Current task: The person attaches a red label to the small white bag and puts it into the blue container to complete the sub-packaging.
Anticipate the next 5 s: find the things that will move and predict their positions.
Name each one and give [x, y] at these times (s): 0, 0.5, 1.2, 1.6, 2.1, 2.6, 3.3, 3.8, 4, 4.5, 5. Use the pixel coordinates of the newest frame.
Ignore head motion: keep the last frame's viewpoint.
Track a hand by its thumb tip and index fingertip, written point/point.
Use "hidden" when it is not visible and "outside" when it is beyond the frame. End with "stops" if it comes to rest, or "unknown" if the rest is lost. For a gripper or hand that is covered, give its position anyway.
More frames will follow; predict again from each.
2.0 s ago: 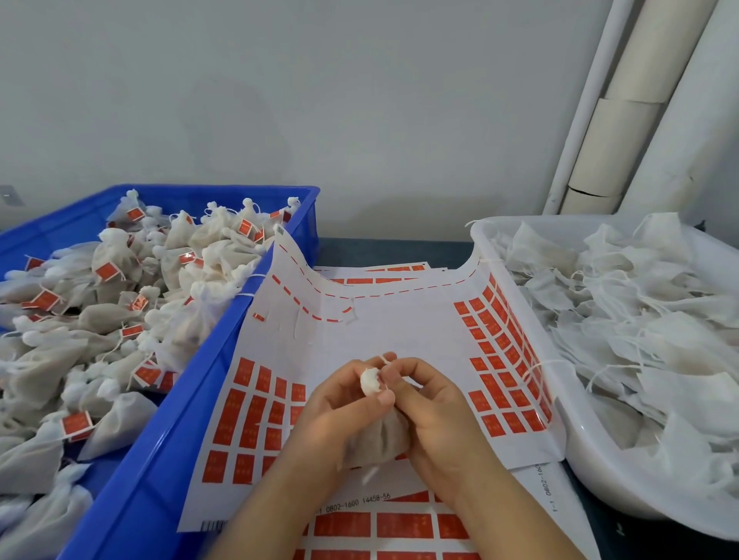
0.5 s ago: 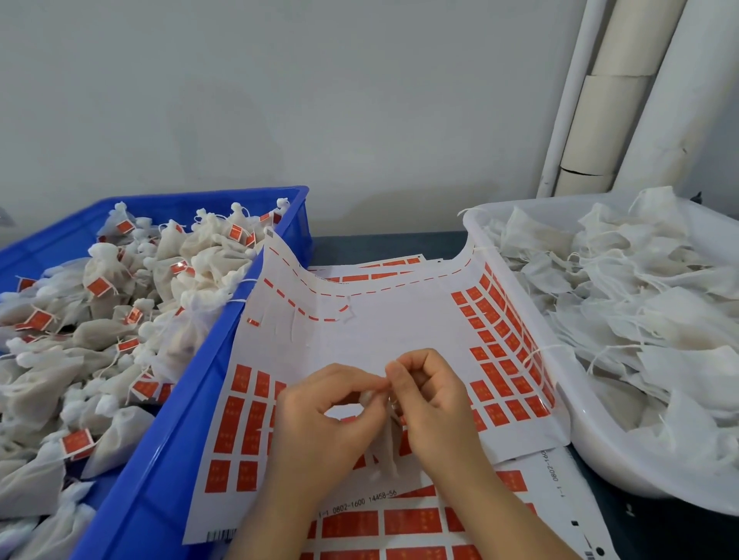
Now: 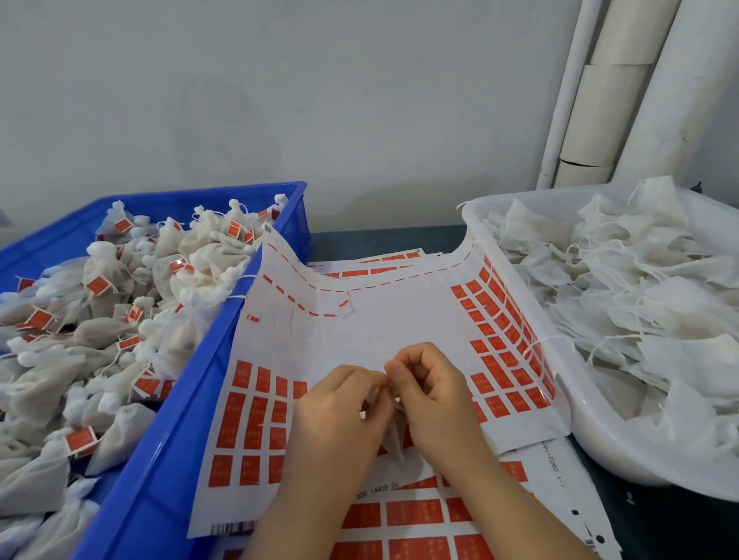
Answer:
small white drawstring bag: [390, 430] [381, 420] [388, 415] [386, 416] [389, 419] [393, 420] [395, 420] [400, 420] [405, 436] [396, 434] [411, 440]
left hand: [389, 403]/[392, 387] [374, 374]/[384, 381] [379, 373]/[404, 392] [366, 363]/[393, 376] [375, 367]/[396, 391] [371, 368]/[395, 389] [377, 371]/[396, 387] [393, 389]/[387, 376] [402, 408]/[383, 382] [399, 391]/[394, 380] [391, 395]/[403, 385]
right hand: [382, 360]/[381, 369] [373, 374]/[381, 351] [385, 376]/[372, 370] [373, 376]/[370, 370] [380, 380]/[377, 374] [383, 367]/[376, 348] [369, 388]/[361, 370] [383, 361]/[374, 370] [380, 362]/[378, 363] [381, 361]/[372, 375] [384, 358]/[378, 379]

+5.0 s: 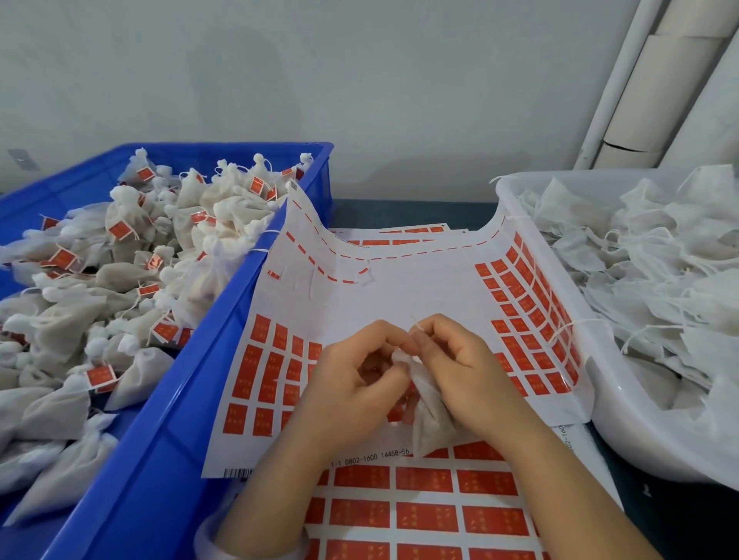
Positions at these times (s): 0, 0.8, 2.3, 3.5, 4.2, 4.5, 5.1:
small white drawstring bag: [428, 410] [430, 420] [429, 403] [385, 398] [387, 490] [392, 509] [382, 491]
left hand: [411, 363]/[425, 354] [399, 375]/[417, 368] [411, 366]/[414, 361] [384, 345]/[398, 364] [452, 441]/[460, 449] [458, 476]/[480, 474] [451, 447]/[460, 450]
right hand: [406, 326]/[397, 347] [401, 335]/[392, 359] [416, 320]/[408, 337] [423, 315]/[407, 323] [383, 317]/[377, 300] [314, 343]/[316, 326] [337, 366]/[343, 343]

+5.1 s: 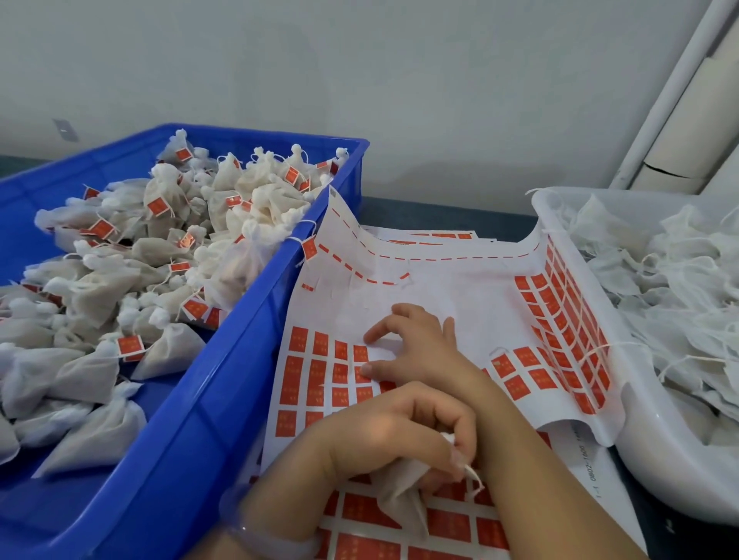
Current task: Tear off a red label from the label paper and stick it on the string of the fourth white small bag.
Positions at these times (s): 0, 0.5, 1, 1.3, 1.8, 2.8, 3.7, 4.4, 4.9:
small white drawstring bag: [402, 491] [404, 495] [402, 493] [403, 496] [404, 496] [414, 399] [409, 410] [415, 412] [419, 414]
red label: [360, 353] [360, 353] [360, 353] [366, 353] [370, 352] [515, 289] [508, 305] [487, 323] [476, 330]
left hand: [475, 456]/[485, 459] [474, 459]/[486, 464] [476, 456]/[484, 465] [475, 456]/[485, 467] [473, 458]/[483, 467] [417, 338]/[414, 334] [414, 351]/[433, 329] [424, 367]/[435, 309] [429, 380]/[446, 318]
right hand: [356, 361]/[363, 339] [355, 360]/[366, 337] [358, 340]/[363, 341] [353, 345]/[356, 333] [370, 336]/[365, 344] [500, 291]/[496, 282] [481, 311]/[473, 311] [435, 326]/[429, 335] [428, 333]/[423, 342]

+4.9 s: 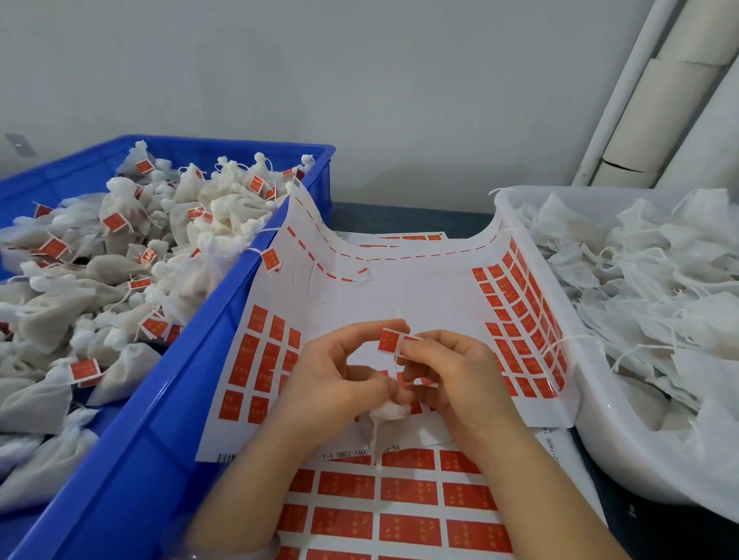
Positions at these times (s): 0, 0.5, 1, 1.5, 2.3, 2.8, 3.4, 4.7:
small white drawstring bag: [387, 420] [386, 423] [386, 424] [377, 417] stops
red label: [396, 342] [395, 344] [396, 350] [389, 341] [382, 331] [388, 333] [386, 335] [386, 341]
left hand: [397, 385]/[410, 322] [398, 386]/[413, 327] [398, 384]/[413, 325] [392, 346]/[402, 347] [384, 335]/[379, 322] [386, 340]/[386, 323] [388, 344]/[387, 333] [386, 339]/[387, 338]
right hand: [393, 337]/[389, 347] [393, 342]/[391, 348] [394, 346]/[392, 344] [389, 342]/[385, 344] [387, 343]/[384, 333] [390, 331]/[393, 321] [391, 331]/[397, 329] [388, 334]/[394, 332]

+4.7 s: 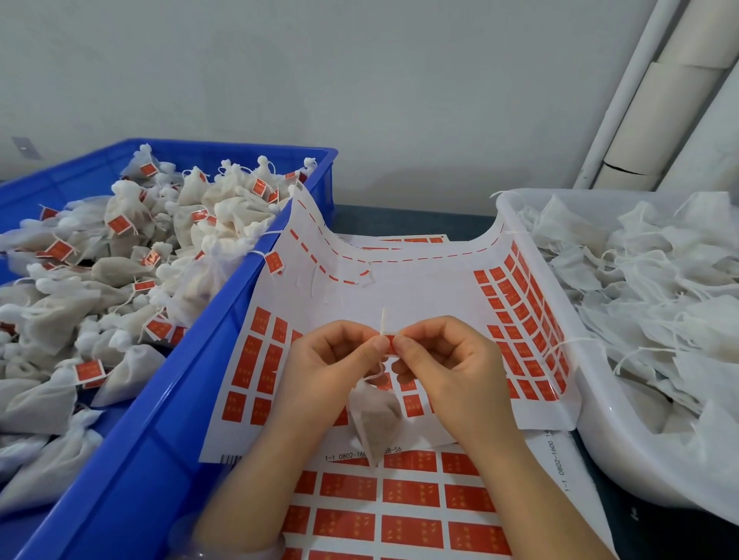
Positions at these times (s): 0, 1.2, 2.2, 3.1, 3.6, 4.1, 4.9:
small white drawstring bag: [374, 418] [376, 419] [375, 420] [373, 418] [374, 419] [373, 417] [351, 289]
red label: [388, 343] [386, 350] [388, 348] [383, 342] [388, 341] [385, 347] [379, 237]
left hand: [388, 341]/[389, 340] [380, 337]/[387, 348] [388, 341]/[393, 344] [379, 339]/[384, 340] [383, 342]/[385, 346] [375, 332]/[381, 341] [329, 317]/[341, 311]
right hand: [390, 337]/[396, 335] [388, 339]/[386, 334] [387, 344]/[388, 343] [395, 344]/[392, 329] [390, 342]/[392, 331] [378, 350]/[379, 333] [360, 273]/[373, 242]

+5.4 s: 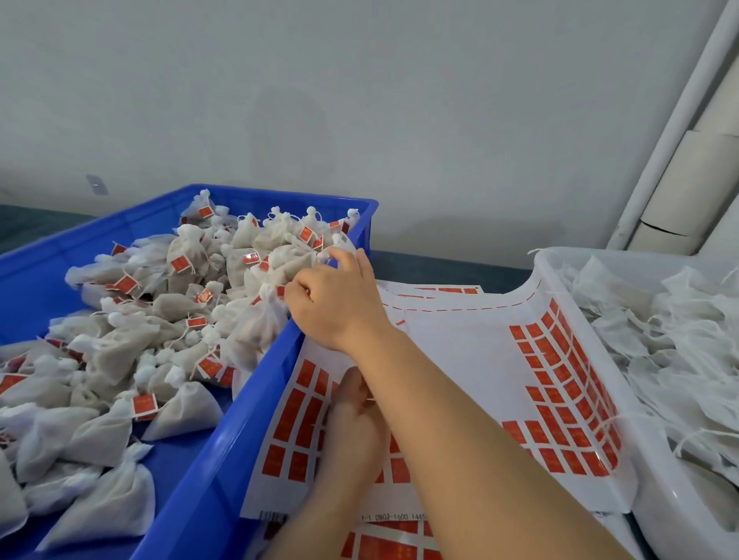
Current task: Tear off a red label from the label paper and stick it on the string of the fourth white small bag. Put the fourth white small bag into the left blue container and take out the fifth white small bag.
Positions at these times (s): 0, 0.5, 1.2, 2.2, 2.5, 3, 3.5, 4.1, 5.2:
red label: [281, 291] [310, 302] stops
small white drawstring bag: hidden hidden hidden [615, 261] [465, 376] [455, 454] [469, 445] [475, 445] [472, 456]
right hand: [294, 278]/[300, 307] [345, 264]/[348, 255] [579, 358]/[584, 361] [668, 193]/[648, 216] [495, 296]/[479, 311] [476, 394]/[452, 389] [486, 388]/[476, 389] [467, 399]/[466, 373] [427, 417]/[437, 429]

